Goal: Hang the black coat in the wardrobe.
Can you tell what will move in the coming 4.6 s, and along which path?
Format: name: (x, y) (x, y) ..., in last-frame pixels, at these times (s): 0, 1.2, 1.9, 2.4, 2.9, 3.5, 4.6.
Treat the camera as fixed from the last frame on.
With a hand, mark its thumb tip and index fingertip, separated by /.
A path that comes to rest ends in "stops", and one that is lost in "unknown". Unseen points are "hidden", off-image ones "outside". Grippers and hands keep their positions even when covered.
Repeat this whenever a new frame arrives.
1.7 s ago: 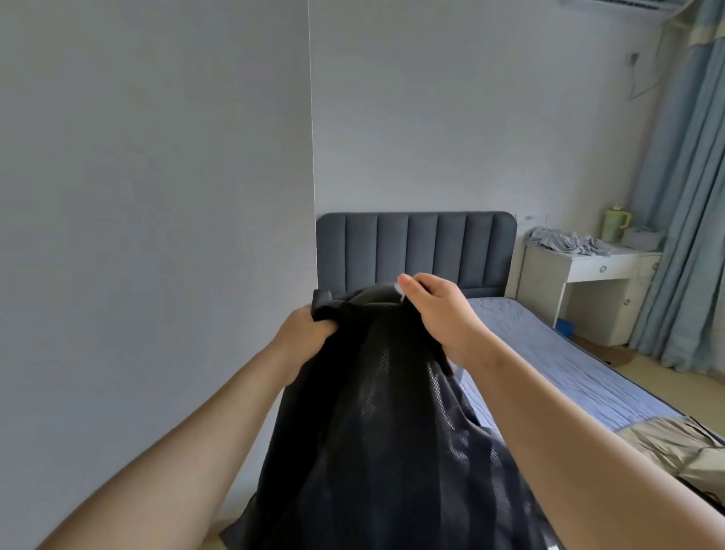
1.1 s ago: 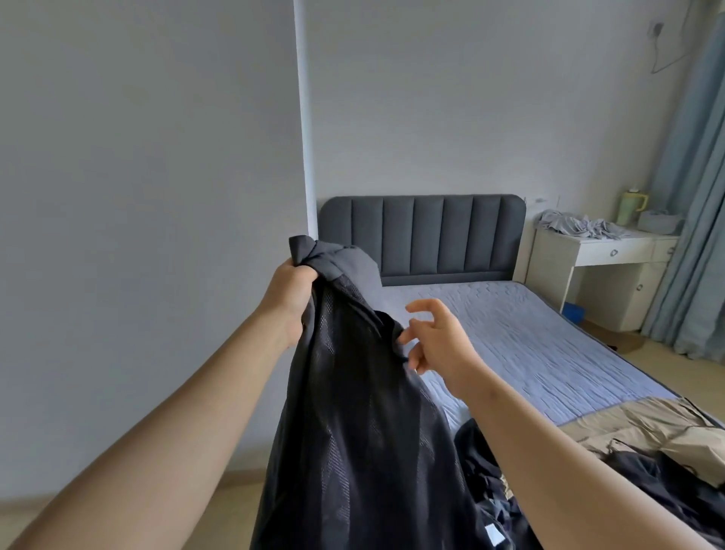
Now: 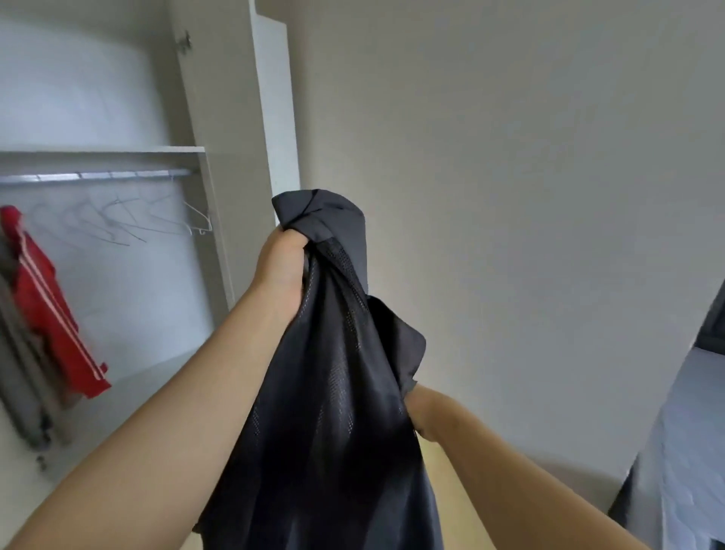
black coat: (328, 408) (143, 343) (120, 314) (75, 290) (47, 265) (40, 256) (22, 256)
left hand: (317, 228)/(326, 216) (13, 254)/outside (12, 277)/(8, 279) (2, 244)/(10, 246) (4, 221)/(8, 221) outside/(2, 217) outside
right hand: (365, 397)/(371, 406) (198, 262)/(193, 258) (147, 265)/(144, 258) (111, 259)/(102, 254) (83, 242)/(77, 243) (62, 238)/(72, 234) (44, 214)/(46, 214)

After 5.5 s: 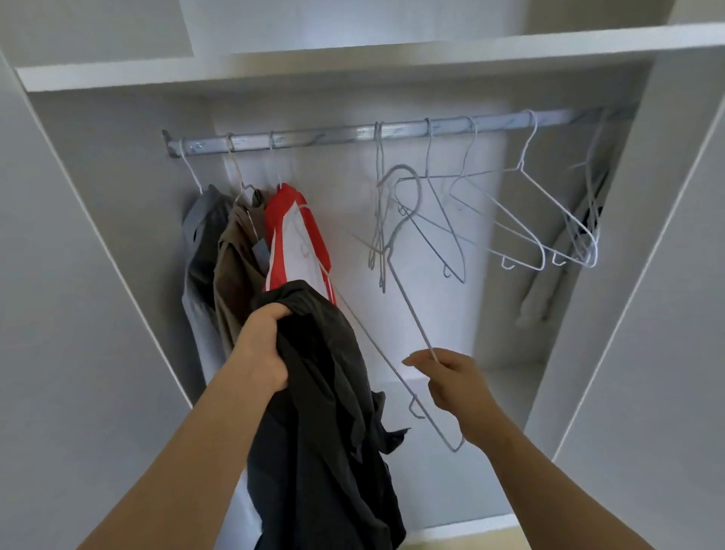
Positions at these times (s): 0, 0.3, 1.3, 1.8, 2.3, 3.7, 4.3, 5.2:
black coat: (323, 425) (363, 450) (457, 517) (430, 510) (514, 503) (512, 462) (537, 491) (506, 423)
white wire hanger: (397, 323) (462, 401) (559, 421) (564, 446) (569, 464) (631, 435) (630, 426) (585, 252)
left hand: (300, 309)/(311, 310) (340, 321)/(348, 323) (403, 363)/(387, 359) (418, 338)/(387, 320) (518, 358)/(497, 330) (379, 284)/(371, 287) (550, 373)/(498, 348) (492, 180)/(466, 201)
right hand: (413, 357)/(401, 362) (462, 365)/(463, 357) (564, 368)/(597, 393) (541, 367)/(573, 391) (524, 380)/(509, 369) (580, 349)/(607, 357) (559, 334)/(586, 340) (541, 339)/(543, 329)

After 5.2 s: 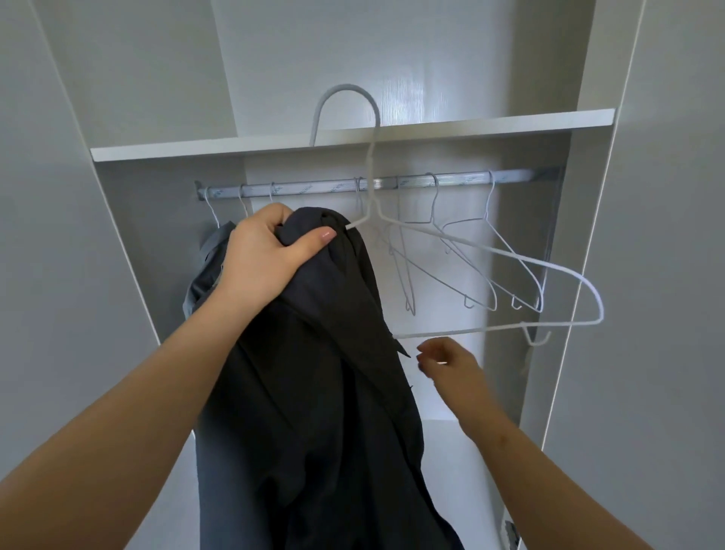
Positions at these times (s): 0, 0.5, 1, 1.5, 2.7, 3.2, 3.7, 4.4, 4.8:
black coat: (317, 397) (303, 397) (307, 407) (293, 435) (332, 444) (336, 436) (362, 445) (371, 449) (376, 460)
white wire hanger: (385, 278) (366, 275) (350, 291) (313, 356) (357, 340) (370, 347) (379, 375) (387, 365) (393, 376)
left hand: (325, 225)/(304, 238) (299, 221)/(282, 223) (275, 239)/(267, 245) (252, 303)/(248, 300) (315, 315)/(273, 320) (324, 316)/(282, 329) (287, 254)/(263, 288) (349, 317)/(340, 320) (368, 426)/(387, 382)
right hand: (419, 357)/(416, 347) (361, 386)/(372, 341) (407, 388)/(400, 381) (422, 337)/(422, 352) (364, 310)/(357, 333) (419, 300)/(418, 344) (424, 327)/(432, 368) (432, 324)/(442, 366) (432, 332)/(445, 374)

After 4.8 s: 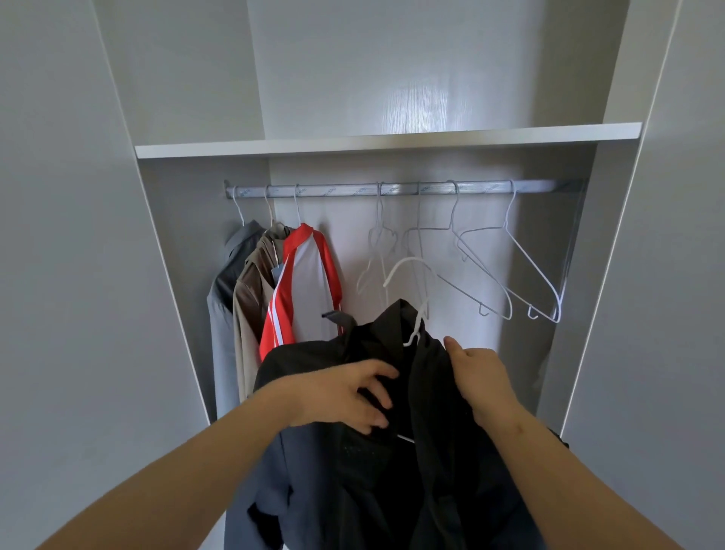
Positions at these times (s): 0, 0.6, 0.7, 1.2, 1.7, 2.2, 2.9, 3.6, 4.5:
black coat: (391, 454) (414, 451) (416, 451) (374, 419) (307, 336) (302, 288) (319, 289) (313, 305) (303, 308)
white wire hanger: (410, 374) (409, 378) (402, 377) (361, 324) (298, 257) (296, 212) (307, 215) (305, 220) (291, 222)
left hand: (385, 419)/(404, 379) (371, 364)/(390, 335) (355, 350)/(365, 326) (309, 315)/(318, 308) (290, 266)/(302, 264) (284, 265)/(291, 259) (293, 262)/(292, 262) (291, 270)/(293, 264) (278, 269)/(278, 269)
right hand: (450, 334)/(462, 375) (444, 365)/(447, 389) (436, 370)/(441, 394) (382, 357)/(374, 370) (327, 295)/(315, 299) (328, 240)/(314, 238) (338, 243)/(328, 241) (315, 268)/(328, 261) (300, 275)/(307, 267)

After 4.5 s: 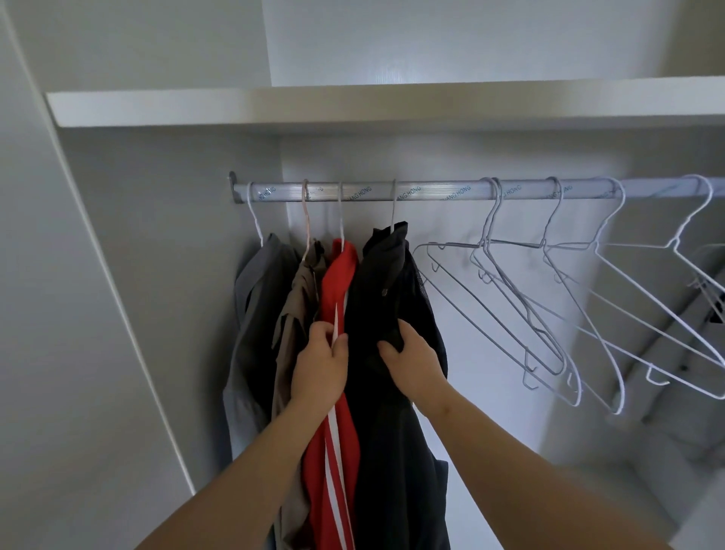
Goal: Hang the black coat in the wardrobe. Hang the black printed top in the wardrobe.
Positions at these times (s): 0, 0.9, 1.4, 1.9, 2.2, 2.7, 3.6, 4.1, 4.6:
black coat: (391, 397) (421, 451) (421, 451) hidden hidden hidden hidden hidden hidden
white wire hanger: (393, 261) (415, 263) hidden hidden hidden hidden hidden hidden hidden
left hand: (342, 331)/(342, 330) outside outside unknown
right hand: (380, 338)/(383, 320) outside outside unknown

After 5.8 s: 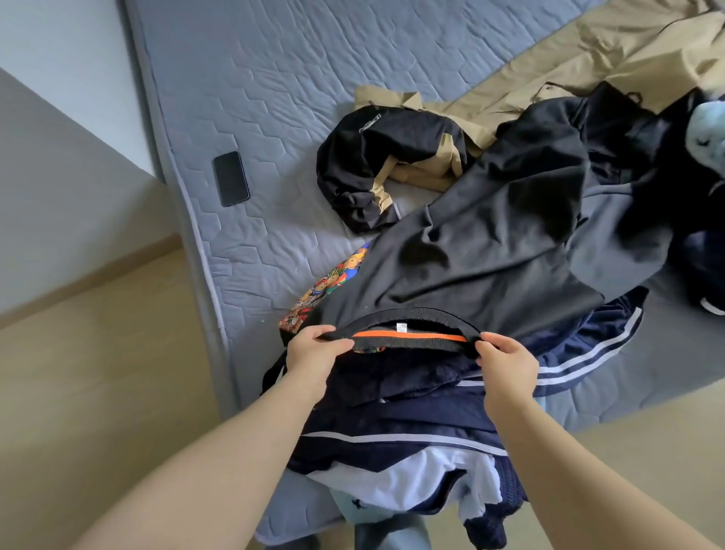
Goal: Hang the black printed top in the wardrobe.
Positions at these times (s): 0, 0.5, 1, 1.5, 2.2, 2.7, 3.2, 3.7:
black printed top with orange collar trim: (498, 238) (460, 245) (295, 371) (238, 441) (233, 416) (204, 349) outside (49, 350)
left hand: (353, 342)/(336, 328) (209, 343)/(196, 341) outside outside outside outside unknown
right hand: (479, 342)/(477, 330) (402, 350)/(388, 346) (33, 477)/outside outside outside unknown

